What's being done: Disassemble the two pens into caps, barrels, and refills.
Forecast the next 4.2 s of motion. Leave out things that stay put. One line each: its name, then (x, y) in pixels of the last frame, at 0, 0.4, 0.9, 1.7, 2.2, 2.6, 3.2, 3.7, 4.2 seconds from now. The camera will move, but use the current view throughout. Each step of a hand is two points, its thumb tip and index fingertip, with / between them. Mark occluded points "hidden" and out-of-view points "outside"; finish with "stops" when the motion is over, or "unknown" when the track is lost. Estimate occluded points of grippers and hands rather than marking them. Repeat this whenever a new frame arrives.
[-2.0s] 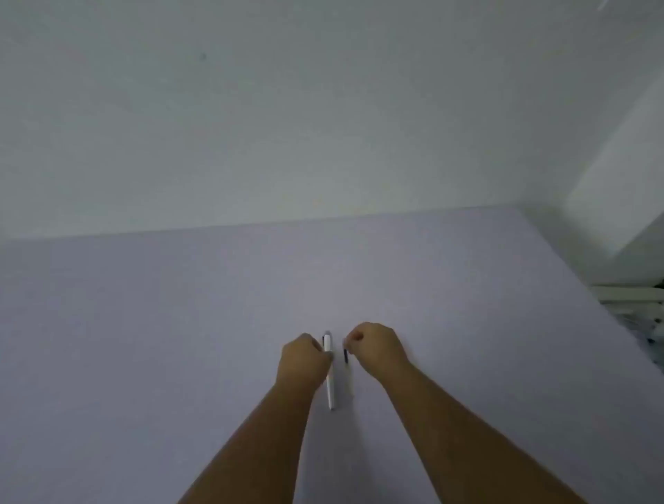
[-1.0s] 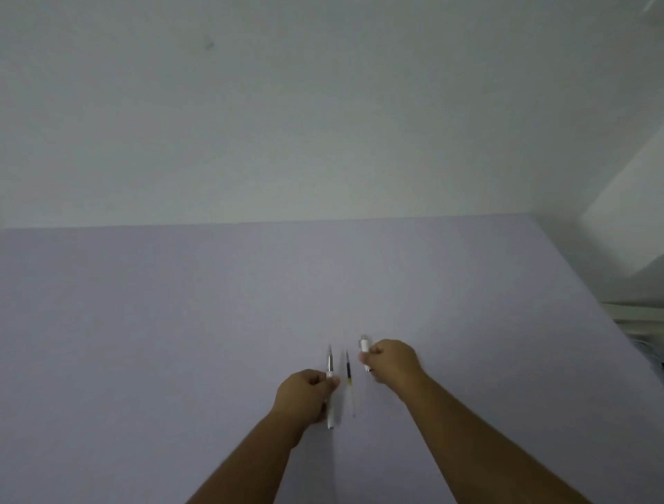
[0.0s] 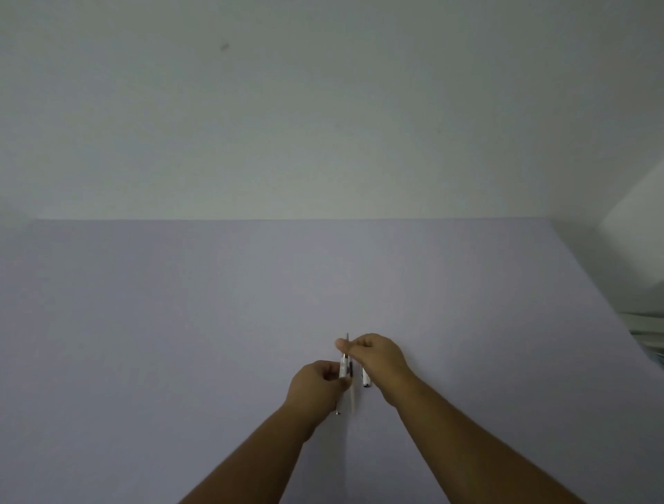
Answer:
silver pen tip section: (347, 346) (352, 339) (350, 336) (359, 333) (358, 335) (358, 337) (356, 339) (355, 337) (379, 343)
right hand: (337, 338)/(353, 355) (344, 336)/(341, 344) (344, 333)/(341, 337) (345, 330)/(346, 329) (355, 328)/(349, 320) (349, 330)/(350, 327) (347, 333)/(350, 324) (351, 333)/(353, 317) (381, 340)/(377, 341)

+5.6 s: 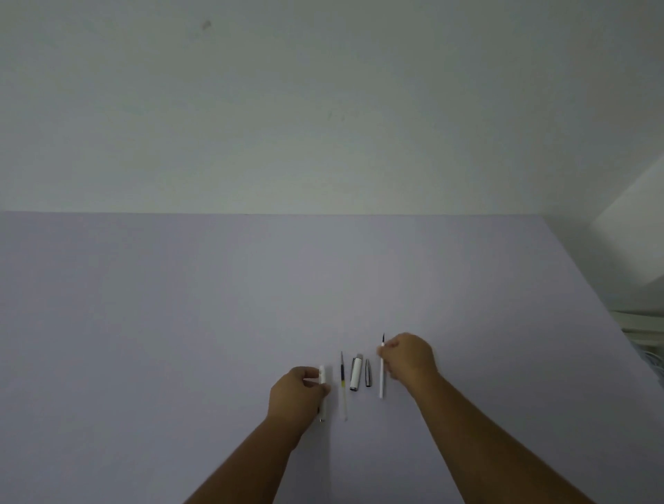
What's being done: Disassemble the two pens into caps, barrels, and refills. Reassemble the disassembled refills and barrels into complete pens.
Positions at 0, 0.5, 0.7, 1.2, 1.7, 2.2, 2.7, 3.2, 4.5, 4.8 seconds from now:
white pen barrel: (323, 393) (324, 388) (325, 388) (317, 388) (317, 373) (328, 371) (332, 375) (329, 385) (344, 371) (344, 369)
silver pen tip section: (368, 373) (368, 373) (368, 373) (368, 373) (368, 373) (368, 373) (368, 373) hidden (359, 334) (357, 332)
clear refill with dark ink: (343, 386) (343, 386) (343, 386) (347, 409) (343, 323) (344, 330) (339, 343) (335, 351) hidden hidden
white refill with black tip: (382, 367) (382, 379) (381, 379) (383, 388) (385, 397) stops
left hand: (325, 384)/(319, 374) (327, 379)/(322, 372) (327, 379)/(322, 371) (320, 378)/(313, 370) (319, 376)/(316, 364) (329, 373)/(326, 359) (335, 378)/(332, 366) (334, 384)/(331, 370) (350, 367)/(347, 354) (349, 366)/(345, 352)
right hand: (377, 349)/(381, 360) (375, 358)/(384, 371) (376, 358)/(386, 372) (342, 358)/(345, 352) (351, 299)/(346, 308) (354, 308)/(350, 317) (374, 339)/(374, 352) (373, 365)/(377, 374) (352, 328)/(347, 330) (347, 331)/(346, 336)

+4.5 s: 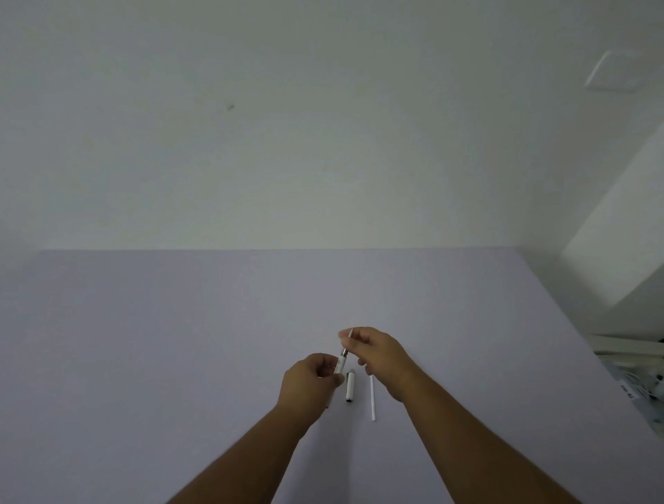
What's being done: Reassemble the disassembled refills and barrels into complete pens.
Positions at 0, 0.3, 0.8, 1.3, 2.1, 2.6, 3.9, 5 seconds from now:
white pen barrel: (336, 375) (336, 374) (336, 375) (340, 374) (342, 376) (347, 371) (322, 399) (332, 399)
white pen cap: (350, 387) (350, 387) (350, 387) (350, 387) (350, 387) (350, 387) (348, 386) (343, 351)
silver pen tip section: (348, 342) (346, 341) (347, 344) (351, 346) (354, 347) (359, 343) (324, 360) hidden
left hand: (341, 372)/(339, 361) (340, 371)/(337, 360) (339, 375)/(336, 364) (341, 376)/(340, 366) (343, 375)/(343, 366) (348, 369)/(345, 359) (327, 392)/(322, 384) (339, 390)/(338, 384)
right hand: (342, 336)/(338, 339) (338, 338)/(337, 343) (336, 341)/(339, 349) (338, 338)/(348, 354) (343, 345)/(350, 355) (343, 343)/(357, 359) (346, 377)/(355, 373) (338, 351)/(337, 352)

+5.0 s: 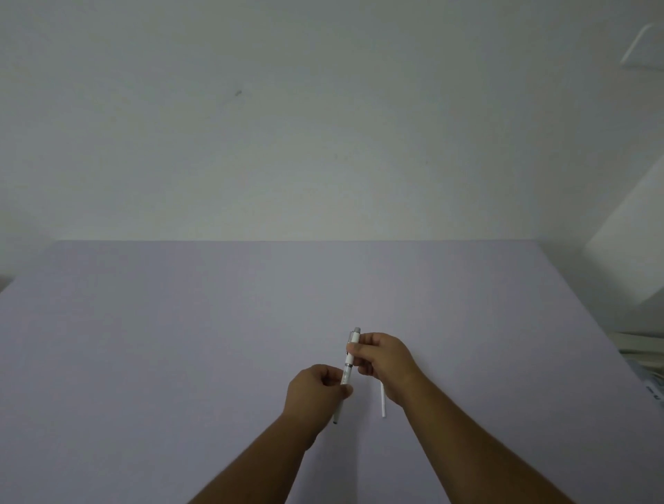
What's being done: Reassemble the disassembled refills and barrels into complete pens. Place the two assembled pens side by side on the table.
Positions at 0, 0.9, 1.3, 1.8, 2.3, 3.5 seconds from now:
white pen cap: (353, 346) (337, 360) (341, 367) stops
white refill with black tip: (383, 398) (381, 386) (363, 384) stops
left hand: (348, 386)/(347, 380) (343, 391)/(338, 386) (347, 397)/(339, 388) (347, 397)/(339, 387) (346, 397)/(338, 391) (344, 393)/(332, 388)
right hand: (348, 346)/(347, 347) (382, 386)/(384, 385) (368, 391)/(366, 387) (360, 390)/(362, 390) stops

